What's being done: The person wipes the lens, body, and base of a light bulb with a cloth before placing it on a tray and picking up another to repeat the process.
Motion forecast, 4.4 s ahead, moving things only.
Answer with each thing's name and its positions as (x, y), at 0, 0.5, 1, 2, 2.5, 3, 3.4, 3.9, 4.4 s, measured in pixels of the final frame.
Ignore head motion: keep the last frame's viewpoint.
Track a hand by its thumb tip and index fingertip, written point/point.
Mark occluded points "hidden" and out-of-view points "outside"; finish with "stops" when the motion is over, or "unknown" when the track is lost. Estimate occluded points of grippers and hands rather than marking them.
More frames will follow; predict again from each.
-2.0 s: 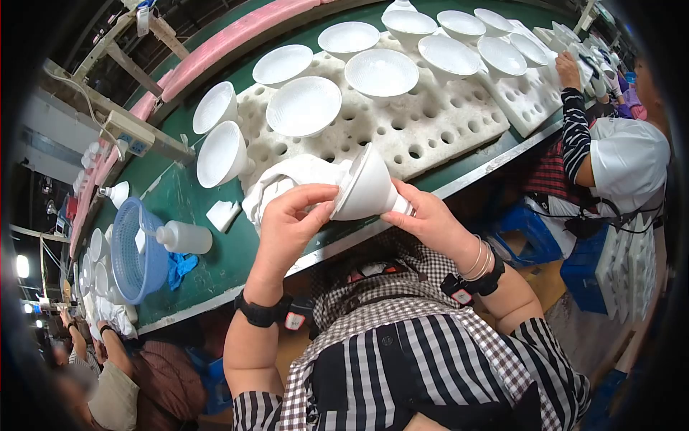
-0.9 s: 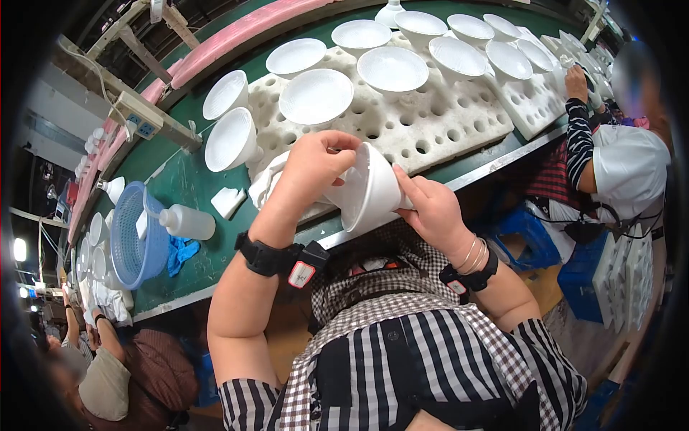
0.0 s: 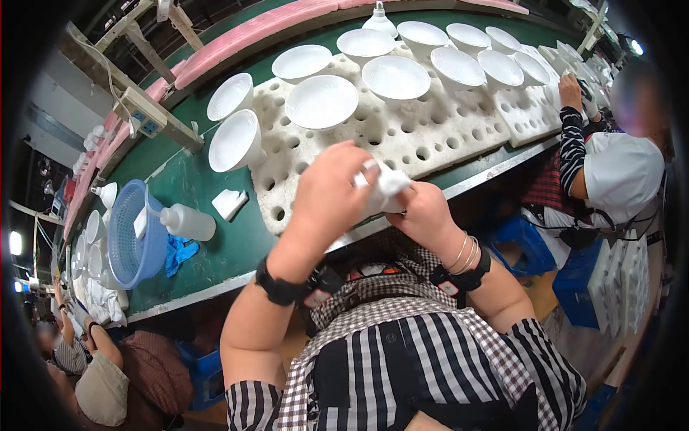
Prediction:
white reflector light bulb: (385, 196) (371, 188) (361, 162) (242, 93) (204, 75) (225, 111) (189, 111) stops
white reflector light bulb: (237, 141) (237, 141) (237, 141) (237, 141) (237, 141) (237, 141) (237, 141) (237, 141) (342, 216)
white wiping cloth: (379, 185) (366, 193) (305, 171) (291, 193) stops
left hand: (377, 176)/(375, 162) (349, 212)/(364, 200) (295, 179)/(298, 155) (222, 35)/(218, 31) (200, 24)/(197, 28) (219, 67)/(219, 67) (216, 91)/(208, 87) (275, 157)/(248, 110) (323, 253)/(325, 175)
right hand: (390, 214)/(389, 192) (392, 213)/(391, 200) (402, 206)/(406, 168) (399, 195)/(392, 164) (403, 178)/(397, 167) (405, 178)/(396, 167) (404, 179)/(396, 168) (414, 216)/(406, 195) (370, 267)/(356, 185)

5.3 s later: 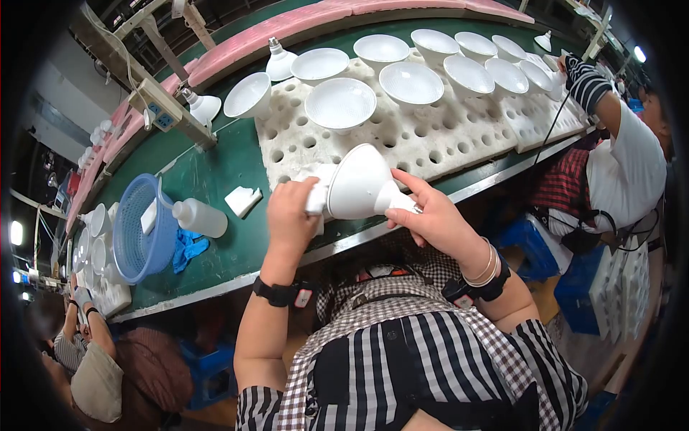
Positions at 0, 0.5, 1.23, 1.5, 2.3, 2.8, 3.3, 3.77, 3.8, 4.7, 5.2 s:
white reflector light bulb: (364, 185) (361, 177) (376, 178) (383, 182) (338, 215) (371, 189) (316, 237) (322, 254) (329, 251) (376, 199) (386, 199)
white wiping cloth: (317, 190) (336, 154) (362, 144) (355, 169) (301, 185) (303, 266) (278, 265) (288, 182) (294, 173) (315, 168) (306, 174)
left hand: (321, 212)/(313, 180) (324, 172)/(319, 152) (349, 170)/(342, 139) (342, 205)/(335, 178) (284, 219)/(280, 195) (291, 284)/(274, 255) (269, 287)/(241, 267) (270, 223)/(274, 211) (273, 218)/(279, 206) (304, 176)/(286, 146) (372, 213)/(343, 165)
right hand: (389, 216)/(394, 174) (382, 201)/(385, 167) (407, 190)/(397, 164) (411, 188)/(401, 168) (379, 243)/(356, 194) (346, 213)/(329, 180) (269, 274)/(255, 250) (312, 261)/(304, 241) (315, 257)/(307, 235) (371, 209)/(367, 182) (380, 207)/(376, 178)

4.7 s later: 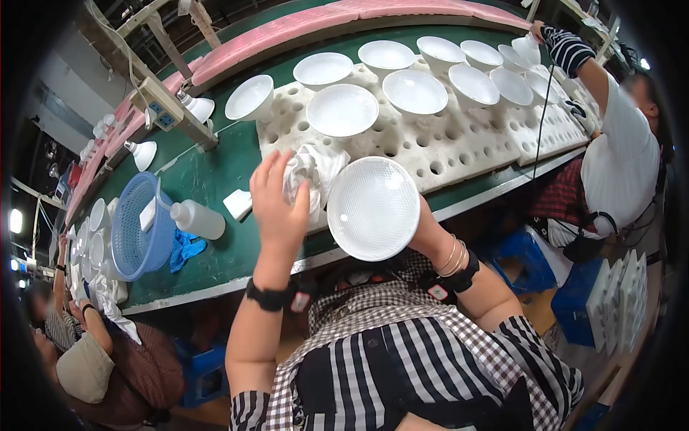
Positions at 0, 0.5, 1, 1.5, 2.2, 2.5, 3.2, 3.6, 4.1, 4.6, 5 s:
white reflector light bulb: (374, 208) (383, 208) (386, 228) (385, 237) (381, 240) (369, 233) (381, 229) (380, 237) (374, 233) (376, 225) (380, 232)
white wiping cloth: (313, 175) (304, 181) (304, 181) (304, 181) (326, 168) (345, 168) (336, 160) (326, 160) stops
small white sponge: (238, 204) (238, 204) (238, 204) (238, 204) (238, 204) (238, 204) (238, 204) (245, 197) (247, 202) (345, 163) (352, 170)
left hand: (302, 182)/(285, 152) (368, 223)/(341, 173) (377, 196)/(365, 177) (384, 200)/(378, 188) (323, 175)/(311, 159) (332, 198)/(323, 188) (326, 167)/(323, 152) (244, 217)/(255, 194) (250, 210)/(248, 195) (351, 193)/(358, 177) (364, 199)/(371, 185)
right hand: (367, 218)/(364, 191) (377, 217)/(375, 186) (378, 226)/(370, 204) (377, 237)/(366, 214) (374, 242)/(365, 219) (365, 234)/(362, 216) (373, 221)/(362, 203) (381, 213)/(359, 205) (368, 225)/(359, 212) (366, 230)/(363, 205) (364, 226)/(358, 204)

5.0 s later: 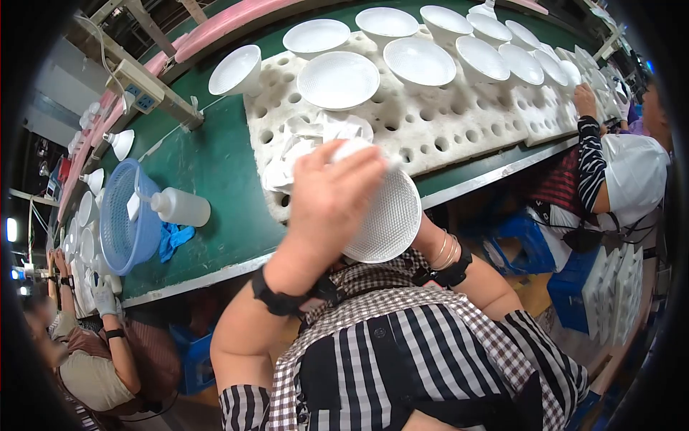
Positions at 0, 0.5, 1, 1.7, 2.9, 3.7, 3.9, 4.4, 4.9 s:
white reflector light bulb: (381, 215) (371, 212) (348, 188) (368, 200) (372, 168) (374, 162) (382, 164) (367, 160) (367, 158)
white wiping cloth: (301, 140) (301, 140) (423, 213) (318, 170) (326, 147) (324, 140) (352, 117) (300, 116) (325, 121)
small white sponge: (352, 150) (219, 182) stops
left hand: (366, 183)/(374, 166) (287, 163)/(272, 135) (393, 242)/(395, 222) (322, 186)/(310, 167) (329, 176)/(322, 159) (310, 132)/(315, 136) (353, 154)/(352, 138) (296, 137)/(289, 136) (320, 145)/(318, 138)
right hand: (364, 210)/(357, 185) (364, 209)/(356, 189) (372, 221)/(372, 183) (390, 202)/(390, 189) (381, 201)/(374, 206) (411, 197)/(408, 168) (411, 191)/(401, 167) (408, 191)/(392, 168) (401, 186)/(398, 149)

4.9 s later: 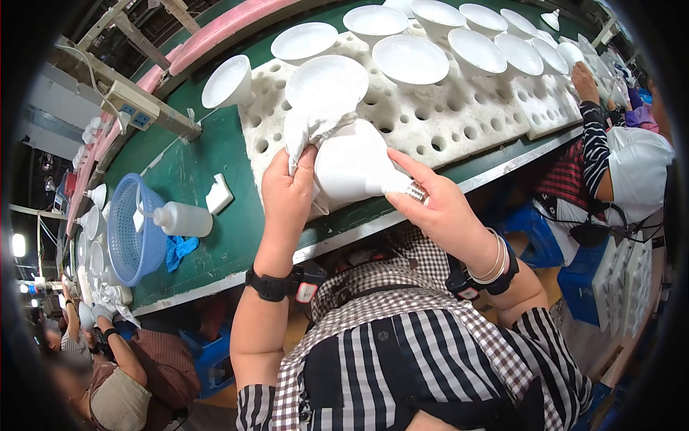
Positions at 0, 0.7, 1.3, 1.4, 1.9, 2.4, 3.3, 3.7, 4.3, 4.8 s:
white reflector light bulb: (357, 166) (344, 170) (339, 172) (339, 169) (342, 167) (337, 169) (328, 178) (326, 164) (346, 194) (378, 177)
white wiping cloth: (312, 131) (313, 149) stops
small white sponge: (219, 194) (219, 194) (216, 182) (216, 180) (299, 164) (284, 161) (282, 157) hidden hidden hidden
left hand: (311, 155)/(309, 148) (323, 171)/(314, 150) (231, 183)/(222, 168) (231, 190)/(221, 175) (313, 182)/(308, 161) (296, 173)/(289, 154) (274, 170)/(270, 156) (345, 213)/(348, 180) (292, 183)/(297, 159) (343, 218)/(352, 184)
right hand: (393, 194)/(390, 154) (380, 202)/(372, 162) (380, 199)/(371, 162) (380, 196)/(371, 160) (378, 182)/(367, 150) (371, 194)/(367, 158) (365, 209)/(368, 167) (351, 215)/(364, 148) (365, 271)/(387, 126) (412, 177)/(374, 142)

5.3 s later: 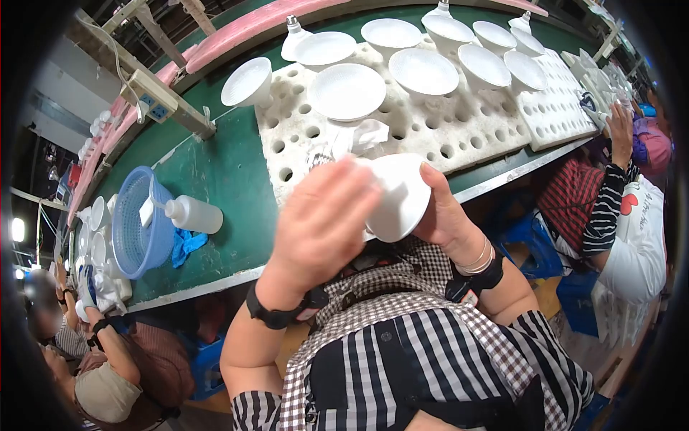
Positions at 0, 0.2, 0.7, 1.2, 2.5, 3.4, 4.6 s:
white reflector light bulb: (393, 194) (386, 202) (375, 200) (387, 192) (403, 198) (404, 214) (426, 213)
white wiping cloth: (350, 140) (350, 140) (350, 140) (350, 140) (317, 144) (314, 144) (326, 144)
small white sponge: hidden (307, 157) (295, 166) hidden (242, 171) stops
left hand: (324, 197)/(343, 170) (306, 179)/(316, 153) (315, 161)/(310, 149) (343, 178)/(351, 153) (311, 161)/(306, 146) (299, 130)/(305, 136) (407, 234)/(417, 194)
right hand: (426, 160)/(378, 162) (423, 156)/(370, 174) (419, 199)/(389, 152) (431, 184)/(395, 154) (438, 192)/(416, 157) (453, 215)/(399, 150) (447, 163)/(374, 182)

